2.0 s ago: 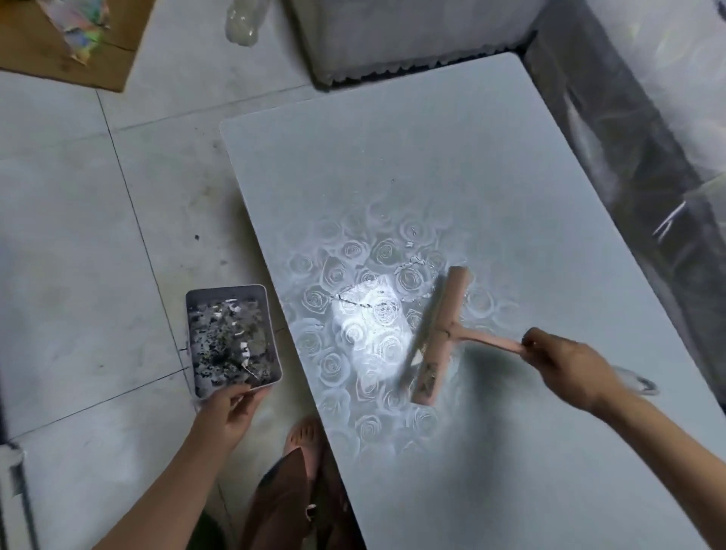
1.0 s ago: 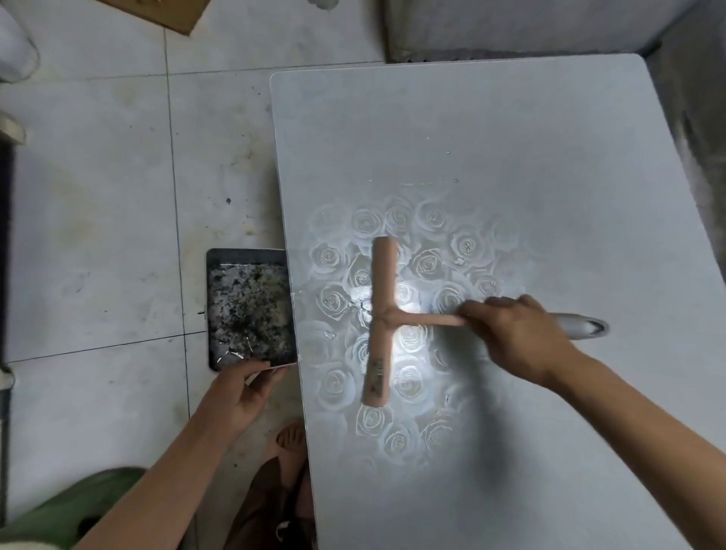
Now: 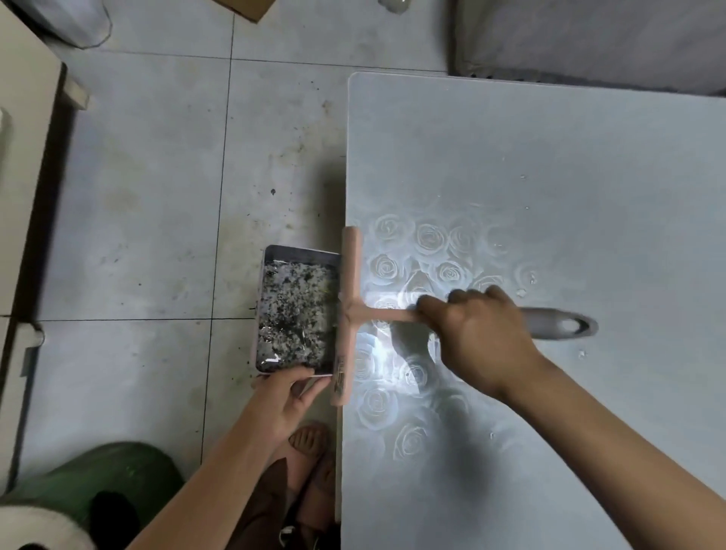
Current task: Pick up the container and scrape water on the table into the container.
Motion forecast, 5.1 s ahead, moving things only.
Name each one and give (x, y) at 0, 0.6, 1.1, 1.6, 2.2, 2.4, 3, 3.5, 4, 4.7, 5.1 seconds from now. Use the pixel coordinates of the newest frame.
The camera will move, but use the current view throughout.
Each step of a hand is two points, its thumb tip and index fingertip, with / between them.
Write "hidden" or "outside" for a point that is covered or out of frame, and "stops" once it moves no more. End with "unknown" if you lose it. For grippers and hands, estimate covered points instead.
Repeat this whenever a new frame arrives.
pink squeegee with gray handle: (411, 316) (462, 326) (635, 464) (665, 417) (520, 323) (532, 308) (471, 286) (597, 327) (465, 217) (438, 166) (531, 196)
rectangular lilac plastic container: (303, 312) (303, 314) (303, 308) (303, 305) (303, 301) (305, 301) (304, 285) (306, 267) (304, 208) (304, 206) (308, 182)
left hand: (312, 374)/(308, 361) (311, 374)/(304, 362) (309, 372)/(314, 355) (312, 364)/(320, 352) (311, 362)/(313, 342) (315, 363)/(315, 343) (314, 346)/(313, 331) (313, 321)/(314, 311) (315, 263)/(322, 255) (311, 262)/(318, 236) (315, 234)/(315, 219)
right hand: (440, 315)/(423, 306) (511, 351)/(496, 344) (670, 501)/(654, 489) (677, 427)/(656, 414) (546, 328)/(527, 314) (573, 322)/(561, 312) (478, 288)/(461, 277) (634, 344)/(616, 333) (494, 221)/(478, 211) (465, 179)/(450, 175) (561, 200)/(549, 197)

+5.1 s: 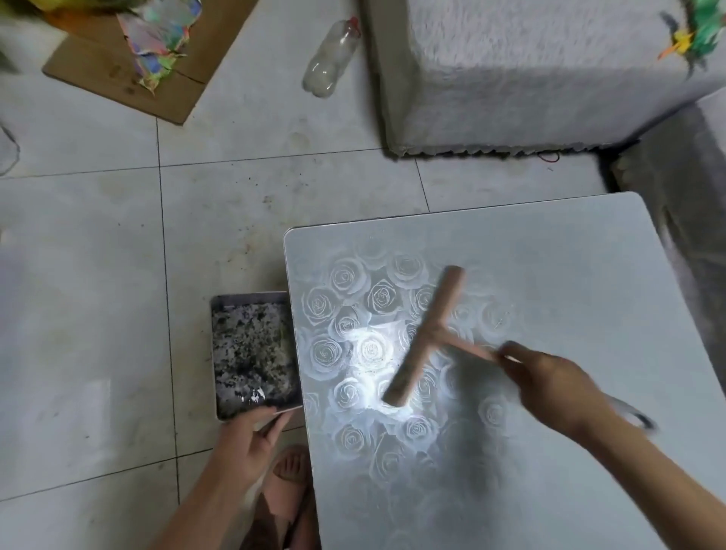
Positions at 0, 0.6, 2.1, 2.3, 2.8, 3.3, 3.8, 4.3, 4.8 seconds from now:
pink squeegee with gray handle: (480, 352) (393, 313) outside outside outside (538, 540) (607, 477) (559, 375) (513, 326)
rectangular lilac plastic container: (260, 355) (256, 329) (259, 390) (263, 418) (267, 427) (264, 433) (262, 412) (259, 381) (258, 362)
left hand: (275, 411)/(273, 397) (276, 384)/(272, 366) (280, 456)/(284, 443) (288, 486)/(293, 472) (287, 497)/(281, 490) (285, 499)/(284, 488) (285, 472)/(286, 455) (280, 441)/(280, 417) (278, 423)/(273, 395)
right hand: (509, 361)/(497, 351) (421, 312)/(398, 296) outside outside outside/(450, 527) outside/(552, 538) (654, 526)/(612, 469) (618, 398)/(571, 367) (540, 333)/(502, 317)

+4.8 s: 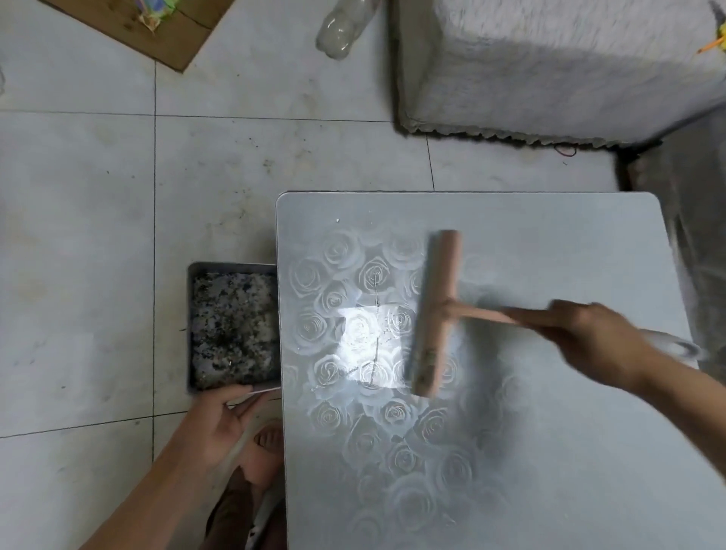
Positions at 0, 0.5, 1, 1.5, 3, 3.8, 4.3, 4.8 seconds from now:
pink squeegee with gray handle: (508, 318) (401, 333) (352, 327) (444, 273) (437, 502) outside outside outside
rectangular lilac plastic container: (237, 327) (241, 328) (241, 329) (242, 293) (172, 350) outside outside outside
left hand: (253, 391)/(250, 362) (253, 392)/(255, 371) (255, 393)/(253, 373) (253, 354)/(250, 331) (184, 443)/(199, 413) outside outside outside
right hand: (535, 328)/(497, 307) (451, 361)/(402, 329) (381, 337)/(340, 301) (458, 272)/(425, 249) outside/(439, 491) outside outside outside

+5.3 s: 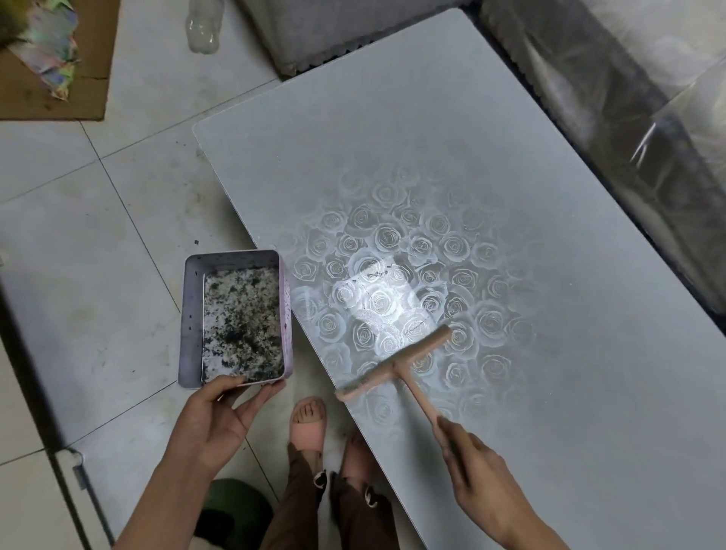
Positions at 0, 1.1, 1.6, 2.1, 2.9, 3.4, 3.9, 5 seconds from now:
pink squeegee with gray handle: (428, 408) (330, 297) (302, 258) (410, 227) (277, 198) (278, 186) (246, 166) (321, 170)
rectangular lilac plastic container: (236, 318) (188, 296) (178, 267) (227, 264) (235, 265) (233, 261) (212, 228) (142, 188)
left hand: (249, 383)/(259, 363) (210, 352)/(204, 347) (197, 315)/(198, 304) (244, 300)/(236, 293) (263, 299)/(254, 287) (259, 293)/(252, 280) (238, 256)/(235, 248) (169, 236)/(145, 207)
right hand: (439, 441)/(430, 405) (337, 316)/(335, 319) (307, 274)/(309, 272) (427, 224)/(431, 228) (299, 180)/(302, 183) (309, 171)/(308, 171) (265, 152)/(267, 154) (337, 203)/(339, 190)

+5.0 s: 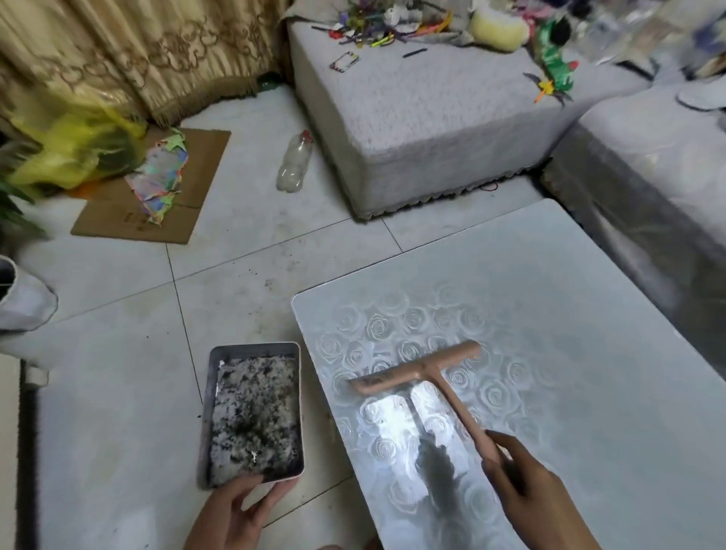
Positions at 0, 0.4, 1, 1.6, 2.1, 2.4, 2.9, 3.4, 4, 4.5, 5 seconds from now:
pink squeegee with gray handle: (458, 407) outside outside outside outside outside outside outside outside outside outside
rectangular lilac plastic container: (253, 413) (308, 498) outside outside outside outside outside outside outside outside (512, 542)
left hand: (269, 475)/(257, 451) outside outside outside outside outside outside outside outside outside outside
right hand: (485, 466)/(482, 440) outside outside unknown

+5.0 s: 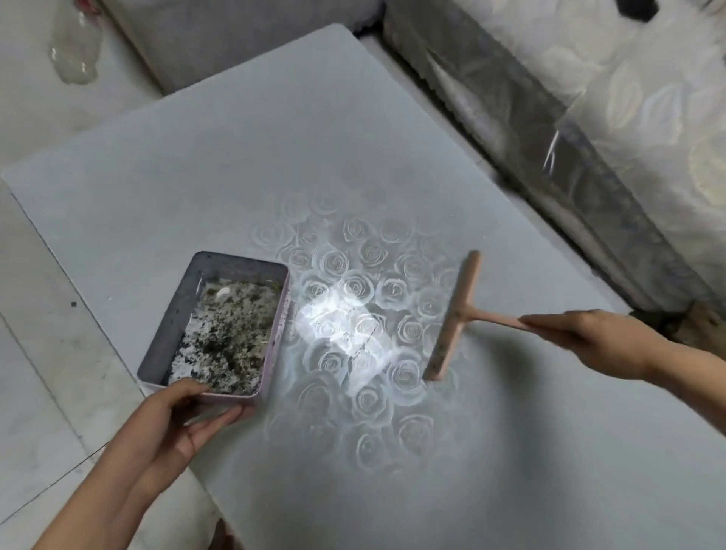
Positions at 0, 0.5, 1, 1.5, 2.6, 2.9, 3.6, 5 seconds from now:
pink squeegee with gray handle: (512, 322) (512, 248) (534, 213) (467, 217) (251, 223) (221, 218) (155, 256) (49, 151)
rectangular lilac plastic container: (216, 325) (232, 302) (228, 290) (178, 317) (72, 408) (44, 420) outside outside
left hand: (218, 386)/(205, 391) (237, 359)/(238, 359) (235, 354)/(247, 348) (181, 380)/(191, 371) (71, 480)/(88, 460) (42, 492)/(57, 469) outside outside
right hand: (545, 326)/(514, 306) (540, 238)/(511, 232) (558, 203)/(534, 201) (487, 195)/(460, 197) (254, 188)/(237, 203) (220, 188)/(202, 203) (147, 248)/(131, 238) (65, 162)/(58, 151)

